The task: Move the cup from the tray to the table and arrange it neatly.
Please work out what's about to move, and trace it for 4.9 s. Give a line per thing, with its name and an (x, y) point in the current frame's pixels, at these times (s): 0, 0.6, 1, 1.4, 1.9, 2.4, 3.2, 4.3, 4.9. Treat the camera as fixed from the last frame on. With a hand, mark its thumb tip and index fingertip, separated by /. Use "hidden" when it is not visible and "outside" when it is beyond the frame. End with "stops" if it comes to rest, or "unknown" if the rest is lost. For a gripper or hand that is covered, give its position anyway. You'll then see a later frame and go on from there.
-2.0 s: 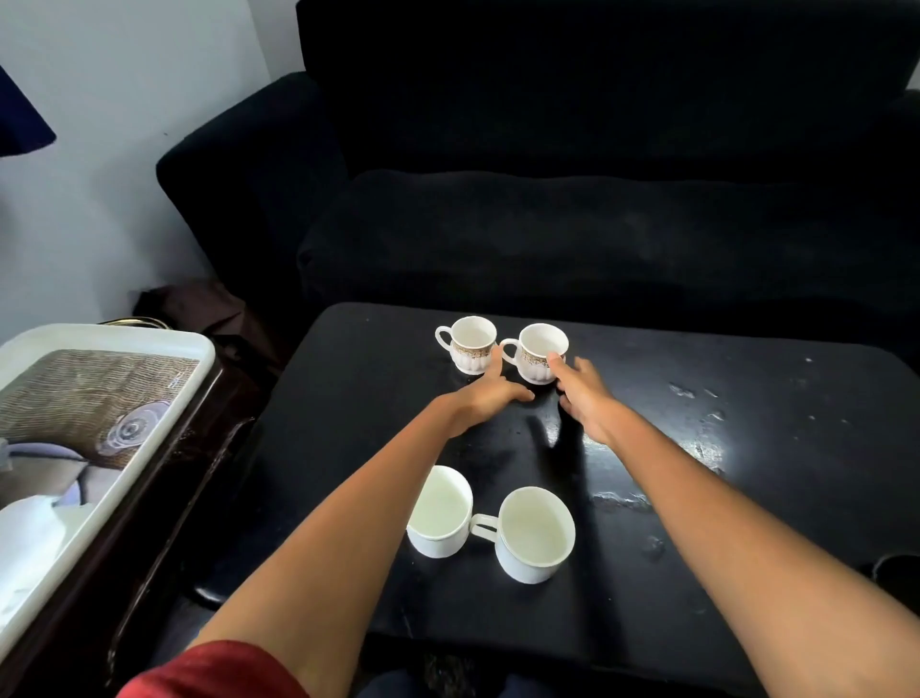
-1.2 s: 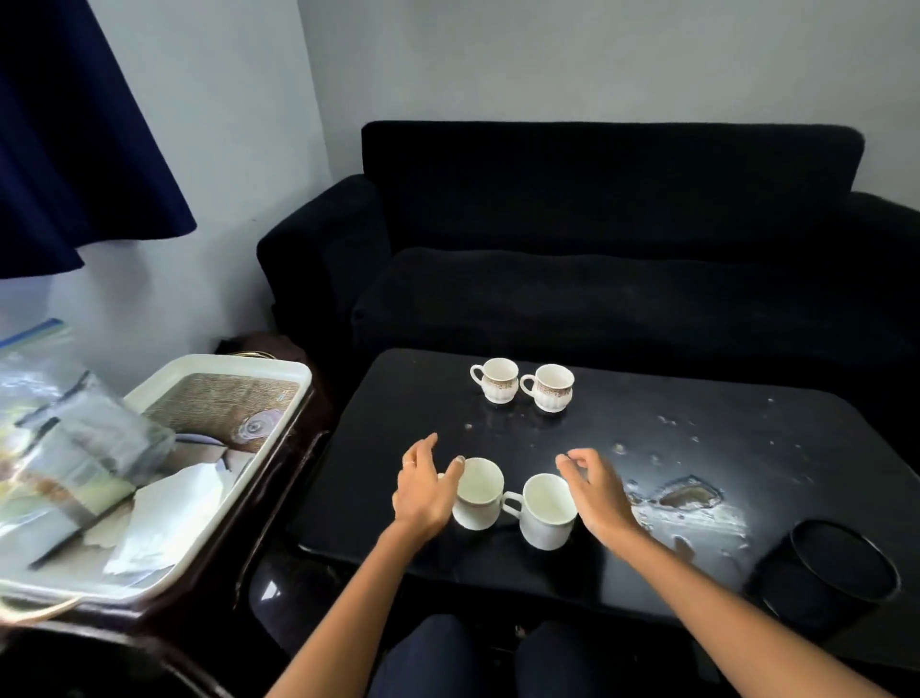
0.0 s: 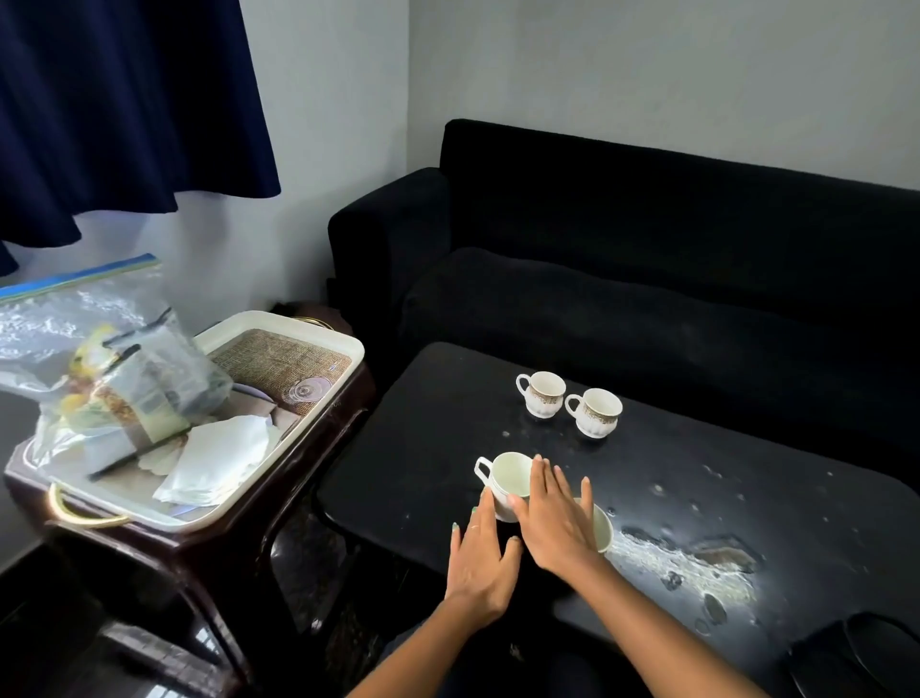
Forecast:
plain white mug: (510, 479) (522, 436) (528, 418) stops
plain white mug: (599, 530) (599, 530) (599, 530) (599, 530) (599, 530) (599, 530) (580, 539) (588, 444) (589, 435)
left hand: (513, 534)/(486, 478) (527, 481)/(497, 434) (533, 457)/(502, 417) (531, 451)/(503, 413) (524, 455)/(503, 422) (512, 517)/(503, 480) (547, 618)/(554, 547) (523, 438)/(496, 412) (527, 436)/(504, 415)
right hand: (513, 487)/(541, 451) (519, 443)/(539, 414) (528, 423)/(547, 399) (533, 419)/(547, 404) (549, 426)/(549, 422) (608, 474)/(591, 488) (568, 564)/(598, 532) (579, 462)/(613, 450) (583, 451)/(618, 434)

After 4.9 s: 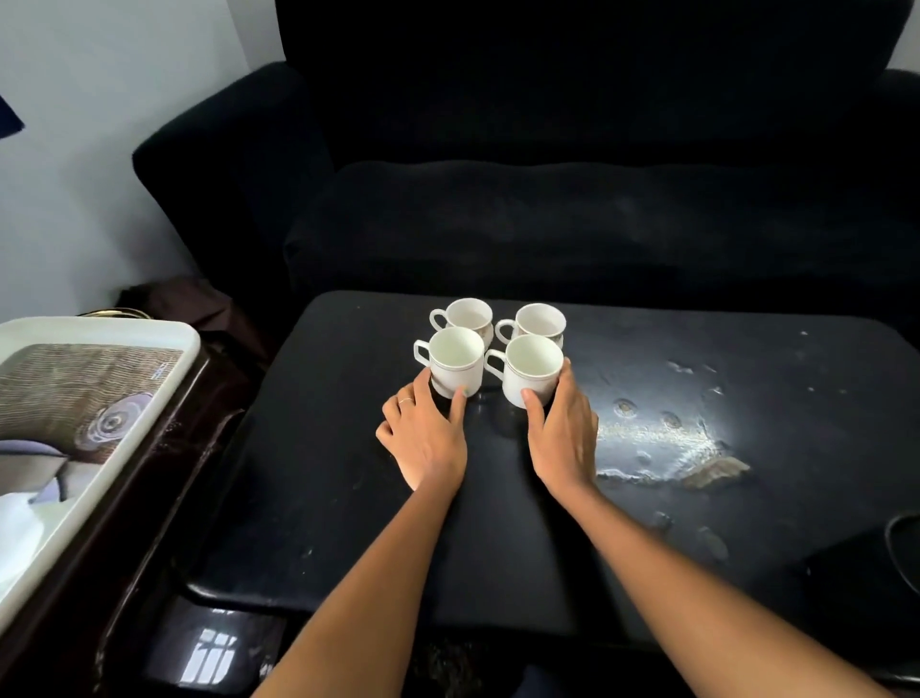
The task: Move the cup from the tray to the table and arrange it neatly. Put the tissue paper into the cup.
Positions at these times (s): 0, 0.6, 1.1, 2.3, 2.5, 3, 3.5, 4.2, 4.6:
stack of white tissues: (19, 535) (19, 535) (19, 535) (19, 535) (19, 535) (19, 535) outside (42, 471) (206, 557)
left hand: (455, 389)/(422, 370) (459, 387)/(422, 371) (460, 415)/(413, 388) (53, 580)/(19, 528) (6, 614)/outside (29, 616)/outside (7, 622)/outside outside (57, 572)/(175, 539)
right hand: (528, 391)/(568, 357) (534, 391)/(575, 356) (566, 416)/(593, 389) (86, 614)/(109, 555) outside/(0, 558) outside/(59, 501) outside (88, 494)/(63, 486) (243, 563)/(231, 540)

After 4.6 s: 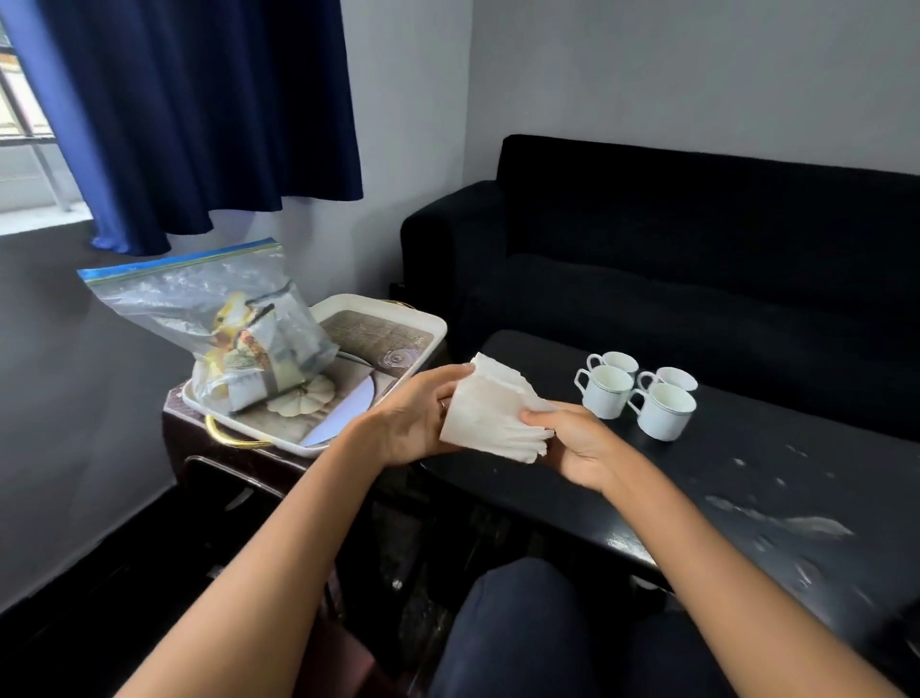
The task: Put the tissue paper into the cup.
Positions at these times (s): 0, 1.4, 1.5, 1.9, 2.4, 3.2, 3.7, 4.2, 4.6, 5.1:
stack of white tissues: (494, 412) (505, 420) (505, 421) (506, 414) (494, 402) (491, 401) (494, 404) (584, 404) (723, 423) outside
left hand: (478, 370)/(490, 393) (496, 384)/(514, 408) (488, 382)/(510, 403) (491, 361)/(515, 396) (477, 382)/(487, 384) (472, 378)/(486, 381) (484, 378)/(495, 379) (541, 402)/(551, 393) (698, 417)/(708, 395) outside
right hand: (515, 419)/(508, 408) (535, 379)/(527, 380) (537, 382)/(530, 382) (533, 381)/(533, 368) (529, 393)/(531, 397) (517, 395)/(541, 388) (504, 418)/(509, 407) (603, 422)/(610, 397) (754, 432)/(754, 405) outside

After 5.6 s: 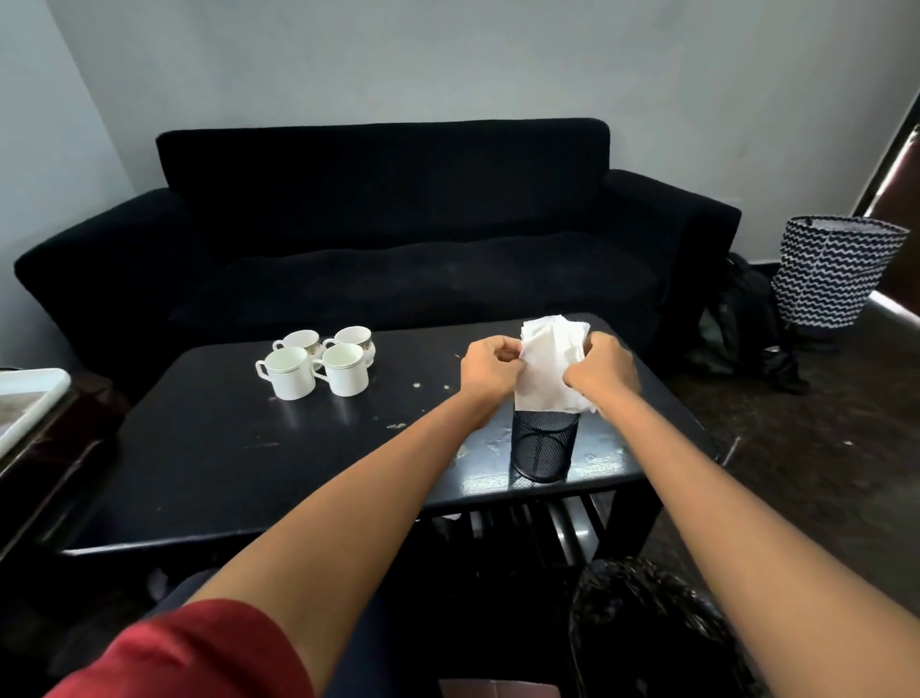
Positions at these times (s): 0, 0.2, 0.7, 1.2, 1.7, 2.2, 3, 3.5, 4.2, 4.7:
stack of white tissues: (551, 364) (550, 376) (550, 394) (544, 404) (543, 402) (418, 319) stops
black mesh holder cup: (543, 445) (543, 445) (543, 445) (543, 445) (543, 434) (540, 434) (452, 423) (448, 419) (422, 368) (414, 342)
left hand: (512, 368)/(526, 354) (526, 377)/(533, 366) (524, 395)/(538, 377) (506, 401)/(495, 378) (530, 455)/(513, 428) (538, 466)/(516, 434) (438, 442)/(415, 405) (420, 463)/(416, 426) (407, 399)/(388, 368) (408, 376)/(386, 349)
right hand: (576, 371)/(577, 361) (567, 389)/(573, 374) (555, 416)/(576, 384) (552, 385)/(552, 360) (563, 386)/(548, 370) (562, 374)/(560, 387) (466, 440)/(474, 402) (439, 437)/(469, 413) (419, 396)/(446, 362) (428, 373)/(440, 343)

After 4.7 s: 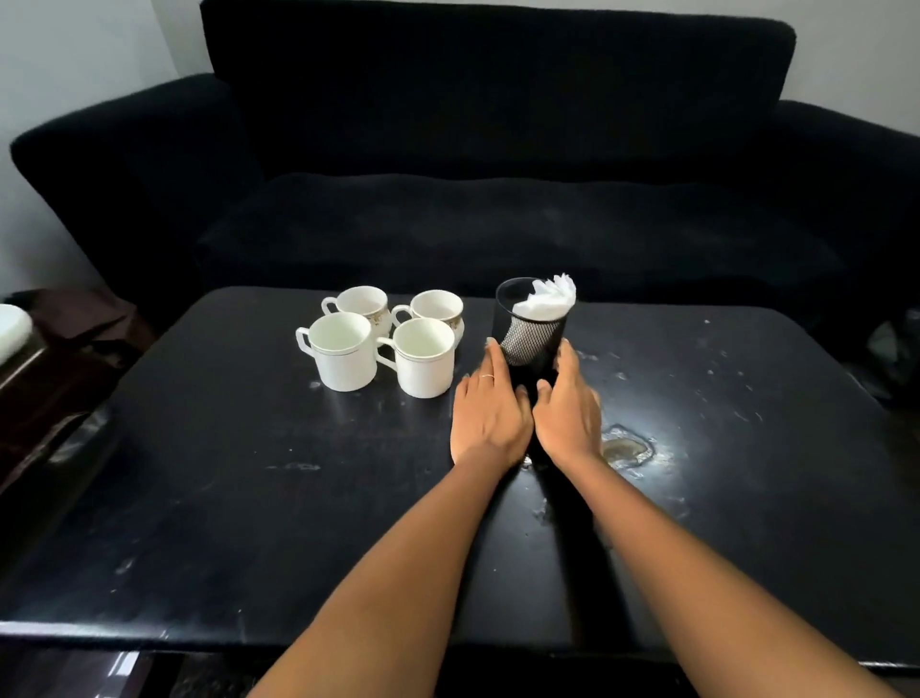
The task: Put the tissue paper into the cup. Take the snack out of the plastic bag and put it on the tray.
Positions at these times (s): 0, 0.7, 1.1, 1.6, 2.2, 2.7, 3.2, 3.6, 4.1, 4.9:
left hand: (517, 383)/(487, 334) (512, 378)/(480, 334) (501, 426)/(496, 388) (435, 525)/(432, 465) outside outside outside outside outside outside
right hand: (545, 380)/(568, 337) (535, 378)/(567, 326) (548, 421)/(549, 395) (447, 531)/(456, 466) outside outside outside outside outside outside

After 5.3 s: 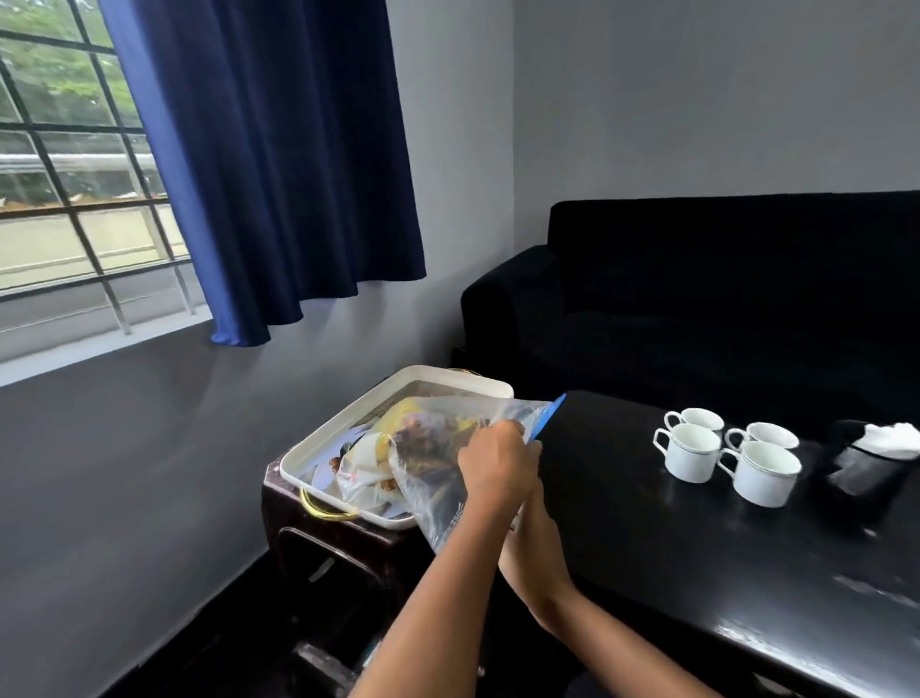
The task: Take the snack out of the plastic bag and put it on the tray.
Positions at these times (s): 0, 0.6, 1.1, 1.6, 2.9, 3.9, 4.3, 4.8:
clear zip bag of snacks: (431, 458) (422, 470) (417, 474) (416, 474) (419, 474) (412, 450) (416, 444) (425, 439)
left hand: (531, 437)/(522, 442) (525, 458)/(522, 452) (554, 460)/(538, 453) (534, 436)/(532, 441) (529, 415)/(531, 425) (490, 450)/(487, 457) (486, 433)/(490, 442) (488, 460)/(490, 464)
right hand: (503, 502)/(498, 487) (567, 462)/(562, 459) (556, 465)/(550, 461) (554, 458)/(548, 449) (543, 446)/(548, 461) (511, 468)/(519, 470) (494, 462)/(499, 475) (510, 478)/(511, 481)

